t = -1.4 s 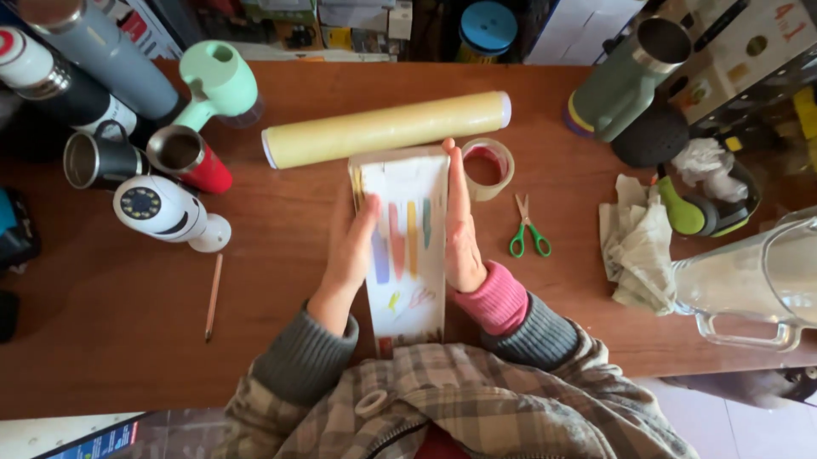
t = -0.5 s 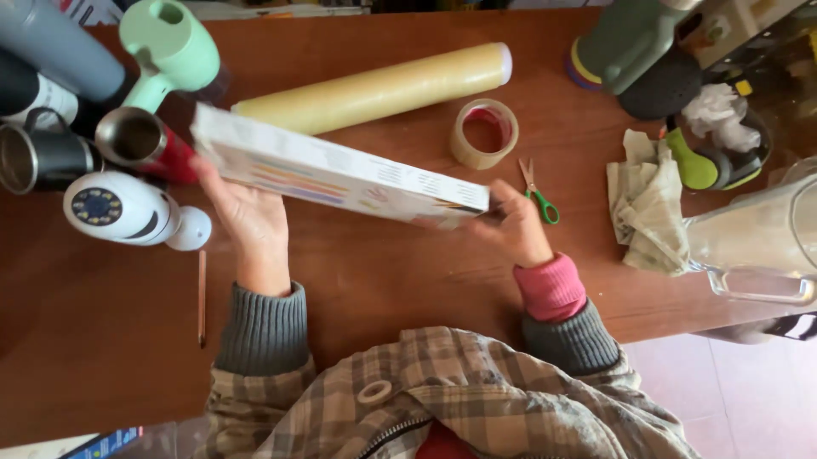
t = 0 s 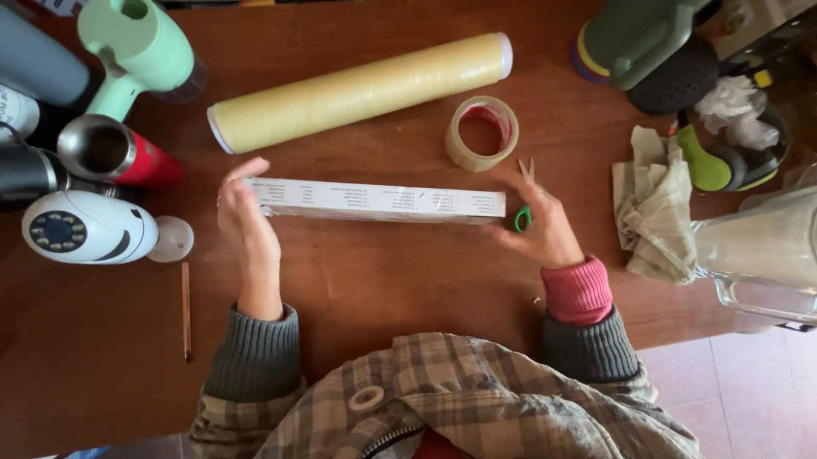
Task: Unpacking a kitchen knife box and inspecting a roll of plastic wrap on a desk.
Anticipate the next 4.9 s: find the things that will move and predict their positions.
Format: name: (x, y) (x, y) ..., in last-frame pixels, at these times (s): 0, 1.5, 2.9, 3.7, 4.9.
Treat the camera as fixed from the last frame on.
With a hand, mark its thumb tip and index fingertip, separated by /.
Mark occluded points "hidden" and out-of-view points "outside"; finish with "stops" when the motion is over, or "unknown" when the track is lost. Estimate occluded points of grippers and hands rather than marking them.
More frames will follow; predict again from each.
white kitchen knife box: (377, 201) (353, 209) (379, 224) (605, 139) (556, 135)
left hand: (239, 180)/(264, 163) (302, 203)/(262, 173) (390, 224)/(340, 179) (352, 212)/(322, 176) (337, 178)/(316, 151)
right hand: (478, 234)/(494, 173) (436, 189)/(455, 185) (426, 206)/(408, 182) (596, 173)/(646, 109) (541, 178)/(562, 137)

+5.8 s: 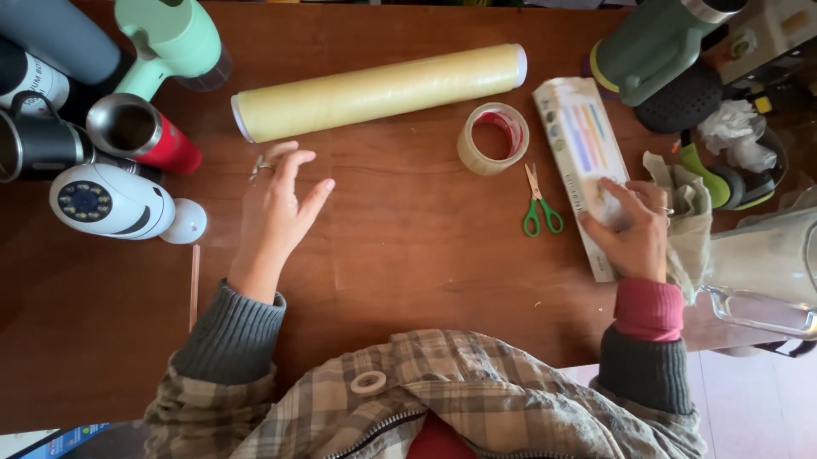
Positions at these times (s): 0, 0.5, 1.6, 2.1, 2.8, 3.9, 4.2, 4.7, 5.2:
yellowish plastic wrap roll: (380, 92) (380, 92) (393, 94) (385, 97) (386, 203) (391, 211) (392, 217) (393, 224) (391, 227)
clear packing tape roll: (493, 138) (493, 138) (499, 146) (617, 147) (618, 154) stops
left hand: (328, 183)/(308, 158) (210, 137)/(147, 126) (358, 145)/(343, 73) (362, 131)/(356, 70) (386, 234)/(369, 196) (413, 238)/(412, 228) (418, 245)/(411, 233) (416, 259)/(417, 229) (412, 260)/(414, 217)
right hand: (585, 219)/(603, 183) (578, 216)/(601, 186) (502, 181)/(503, 164) (578, 176)/(604, 141) (470, 224)/(477, 183) (454, 239)/(451, 227) (449, 233)/(450, 214) (451, 235)/(432, 206) (451, 239)/(432, 205)

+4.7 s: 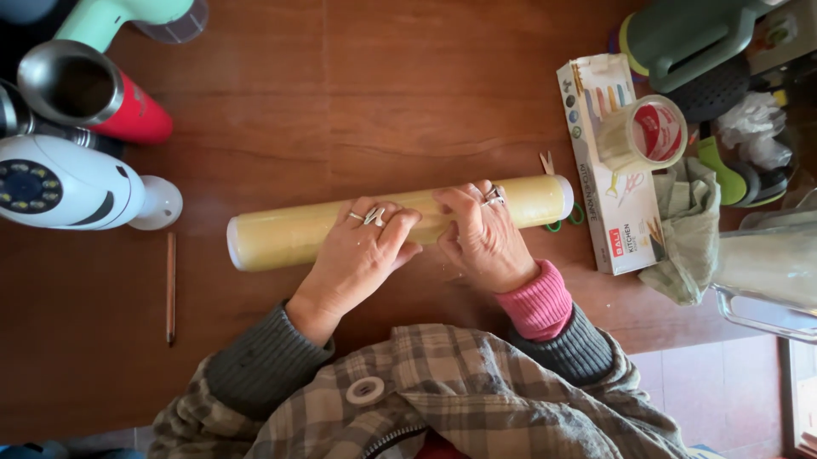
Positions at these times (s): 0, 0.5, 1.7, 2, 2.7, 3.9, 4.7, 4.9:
yellowish plastic wrap roll: (401, 222) (398, 223) (413, 208) stops
left hand: (412, 245)/(417, 216) (409, 247)/(415, 203) (308, 253)/(281, 179) (279, 231)/(272, 201) (272, 228)/(261, 215) (273, 228)/(260, 220) (277, 213)/(274, 207) (274, 218)/(270, 211)
right hand: (454, 222)/(436, 192) (453, 226)/(436, 190) (447, 237)/(447, 188) (452, 237)/(452, 187) stops

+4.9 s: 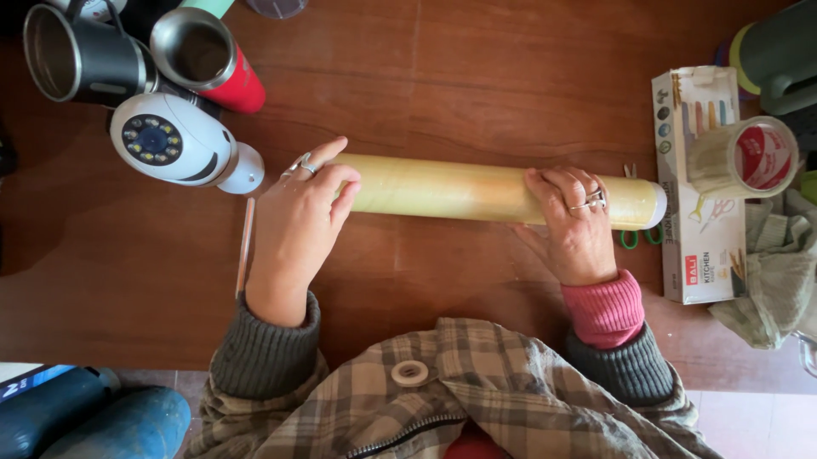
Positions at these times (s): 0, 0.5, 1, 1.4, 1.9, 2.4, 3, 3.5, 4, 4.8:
left hand: (351, 187)/(349, 180) (356, 185)/(350, 186) (356, 182)/(352, 189) (358, 180)/(355, 185) (362, 185)/(355, 182) (375, 196)/(375, 188) (397, 194)/(394, 187) (404, 197)/(402, 194) (414, 199)/(415, 194) (439, 194)/(439, 192)
right hand: (515, 228)/(526, 173) (514, 224)/(526, 172) (502, 229)/(528, 172) (440, 206)/(439, 185) (394, 187)/(399, 184) (398, 193)/(397, 192) (420, 186)/(427, 194) (442, 190)/(451, 197) (521, 208)/(521, 175) (507, 199)/(505, 183)

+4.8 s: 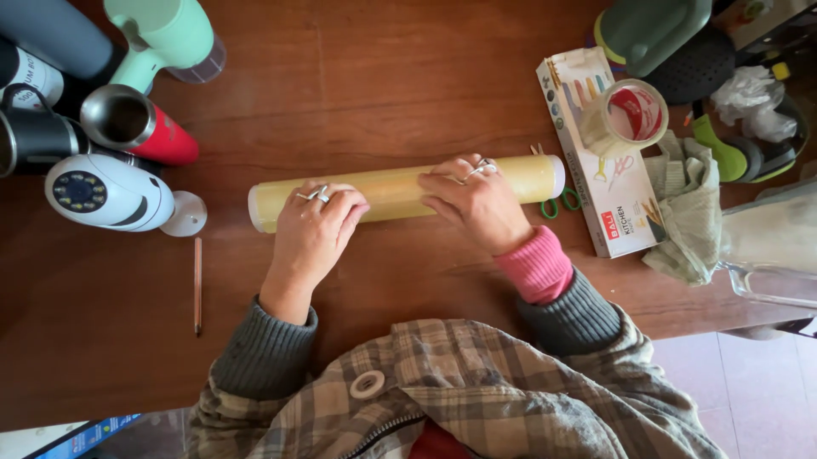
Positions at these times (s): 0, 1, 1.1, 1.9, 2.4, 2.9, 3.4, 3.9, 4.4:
yellowish plastic wrap roll: (406, 193) (404, 190) (403, 190) (404, 188) (400, 189) (399, 188) (353, 184) stops
left hand: (363, 205)/(362, 203) (404, 206)/(399, 196) (405, 199)/(401, 194) (405, 199)/(406, 195) (428, 198)/(427, 196) (430, 193)/(427, 189) (377, 194)/(375, 188) (385, 201)/(385, 197) (387, 202)/(387, 196)
right hand: (427, 199)/(421, 185) (414, 201)/(418, 201) (424, 197)/(425, 193) (444, 187)/(448, 187) (462, 190)/(462, 180) (500, 204)/(515, 149) (456, 198)/(473, 146) (435, 184)/(428, 177) (430, 186)/(427, 185)

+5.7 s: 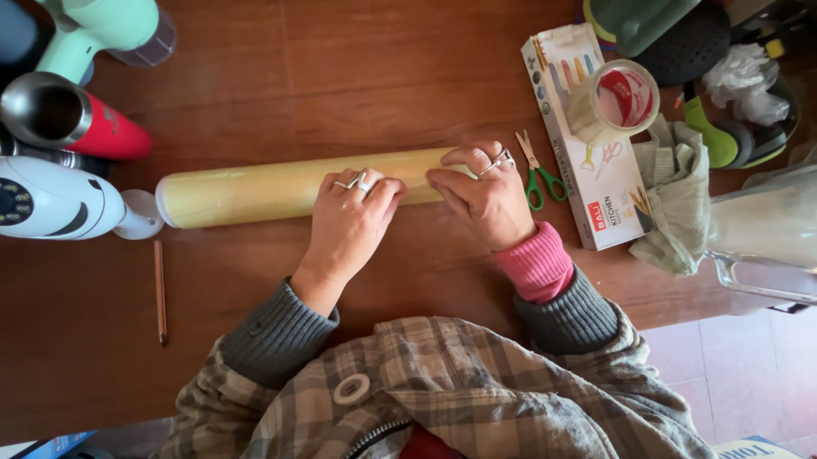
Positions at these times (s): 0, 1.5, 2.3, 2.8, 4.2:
left hand: (401, 192)/(397, 186) (420, 198)/(416, 194) stops
right hand: (433, 183)/(428, 178) (444, 186)/(445, 188) (473, 183)/(472, 172) (464, 187)/(467, 185) (495, 206)/(494, 176)

